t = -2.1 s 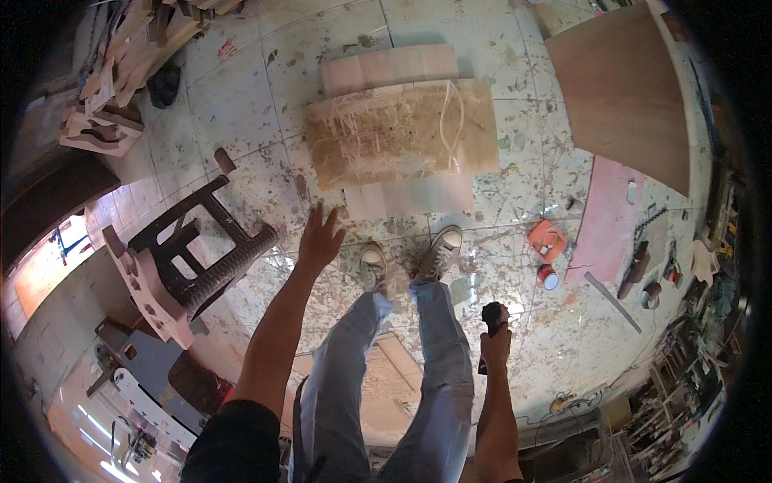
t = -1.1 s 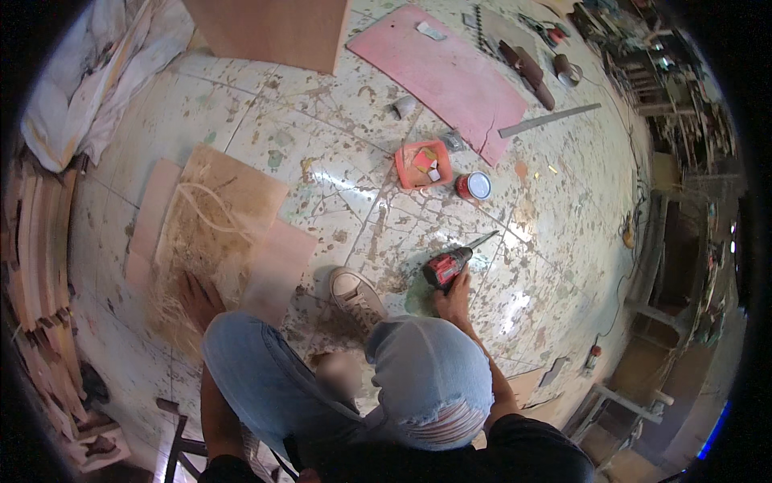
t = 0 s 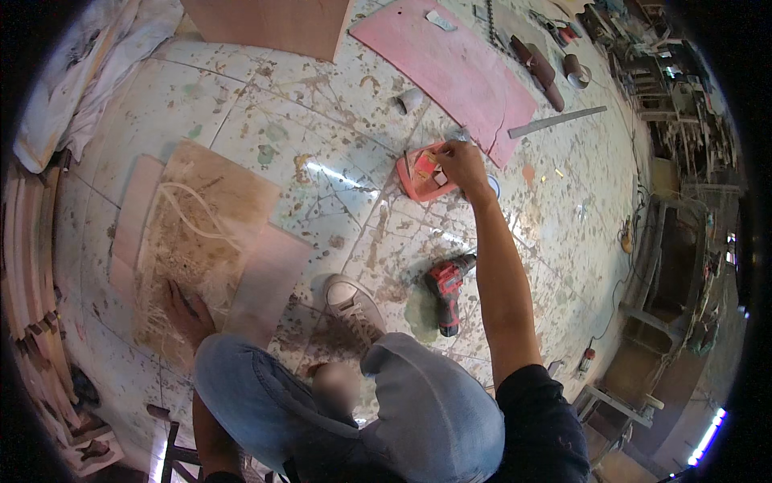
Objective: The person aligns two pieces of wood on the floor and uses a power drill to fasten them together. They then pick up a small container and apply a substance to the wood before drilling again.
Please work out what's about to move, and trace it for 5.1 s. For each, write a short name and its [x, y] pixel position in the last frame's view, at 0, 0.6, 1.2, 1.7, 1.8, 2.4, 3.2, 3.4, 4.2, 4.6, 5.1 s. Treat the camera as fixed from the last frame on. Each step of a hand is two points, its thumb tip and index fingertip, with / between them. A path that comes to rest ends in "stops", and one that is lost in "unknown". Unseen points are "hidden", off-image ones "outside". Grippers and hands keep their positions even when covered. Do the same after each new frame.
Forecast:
small dark screws: [442, 153] [452, 154] [447, 155] [442, 156] [441, 156] [269, 285] [299, 258] [295, 259] [197, 257] [187, 256] [184, 260]
left hand: [192, 295]/[171, 280] [191, 295]/[172, 280] [206, 287]/[181, 272] [192, 297]/[185, 291] [219, 294]/[213, 286] [237, 296]/[234, 289] [197, 278]/[197, 274] [196, 277]/[196, 274] [210, 278]/[205, 273] [210, 276]/[190, 269] [203, 289]/[186, 277]
right hand: [442, 154]/[440, 159] [453, 160]/[453, 163] [443, 163]/[441, 153] [457, 147]/[462, 144] [439, 161]/[442, 160] [265, 290]/[263, 283] [289, 255]/[292, 253] [286, 256]/[288, 255] [184, 254]/[193, 259] [176, 245]/[185, 251] [179, 251]/[187, 252]

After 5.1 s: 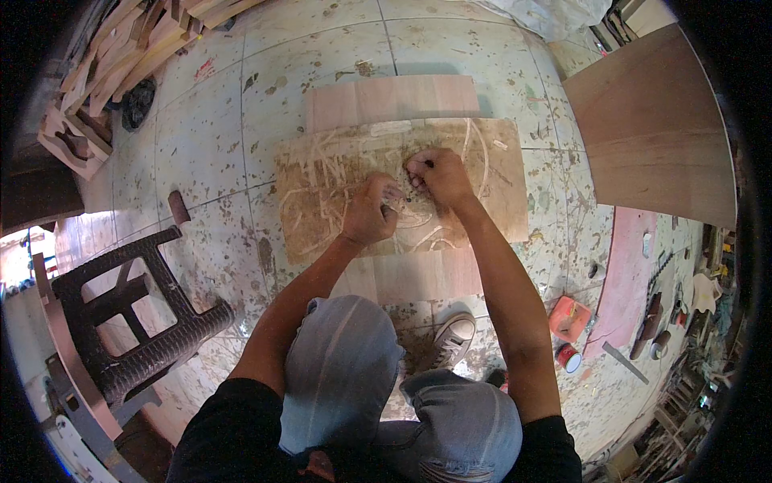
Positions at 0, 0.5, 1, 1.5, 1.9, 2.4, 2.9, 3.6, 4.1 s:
red and black cordless drill: [497, 380] [497, 380] [497, 380] [506, 381] [553, 388] [542, 279] [488, 214] [473, 207] [454, 207]
small dark screws: [408, 173] [410, 198] [409, 199] [407, 198] [409, 194] [408, 197] [400, 196] stops
left hand: [388, 206]/[395, 184] [386, 204]/[393, 181] [411, 205]/[408, 184] [410, 203]/[405, 192] [408, 205]/[407, 186] [408, 200]/[411, 188] stops
right hand: [413, 163]/[414, 171] [436, 162]/[438, 157] [504, 402]/[512, 401] [488, 403]/[494, 401] [532, 407]/[534, 396] [542, 315]/[536, 295] [487, 258]/[498, 255] [481, 252]/[499, 245] [464, 249]/[484, 244]

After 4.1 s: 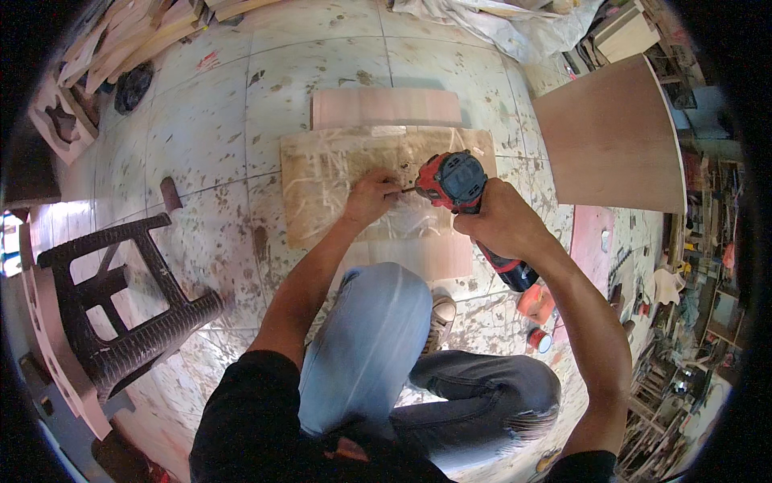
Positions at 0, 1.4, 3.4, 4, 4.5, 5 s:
red and black cordless drill: [458, 187] [467, 194] [469, 155] [468, 154] [464, 154] [460, 139]
left hand: [395, 195]/[400, 189] [487, 168]/[474, 174] [467, 154]/[467, 121] [467, 156]/[465, 121] [463, 155]/[463, 122] [469, 135]/[468, 120]
right hand: [463, 221]/[475, 221] [470, 225]/[472, 196] [470, 186]/[479, 181] [470, 189]/[479, 183] [466, 189]/[473, 180] [464, 175]/[471, 170]

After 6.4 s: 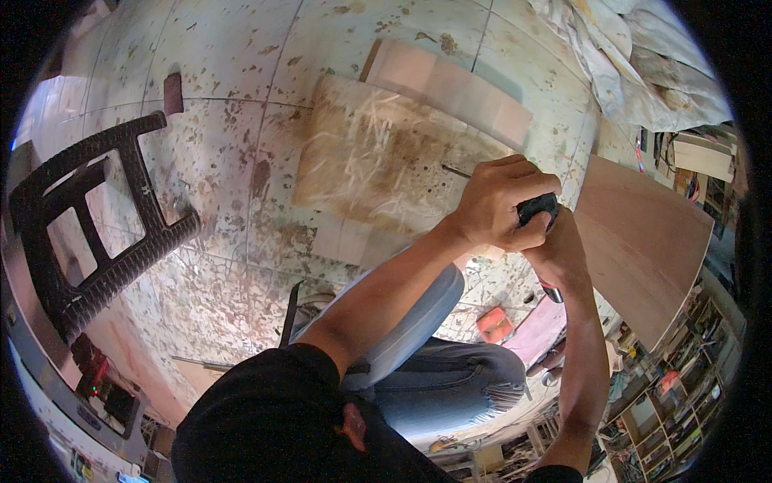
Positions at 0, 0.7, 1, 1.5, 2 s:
red and black cordless drill: [536, 215] [513, 214] [484, 331] [431, 335] [425, 329]
glue-stained tan plywood board: [404, 161] [404, 161] [404, 161] [419, 163] [487, 166]
pale pinkish wood panel: [407, 161] [407, 161] [407, 161] [416, 166] [464, 175]
left hand: [541, 220]/[550, 192] [490, 203]/[493, 175] [290, 190]/[276, 187] [308, 173]/[309, 163] [429, 170]/[409, 140]
right hand: [514, 228]/[521, 227] [501, 241]/[510, 229] [464, 335]/[481, 325] [423, 344]/[433, 336] [433, 348]/[441, 340]

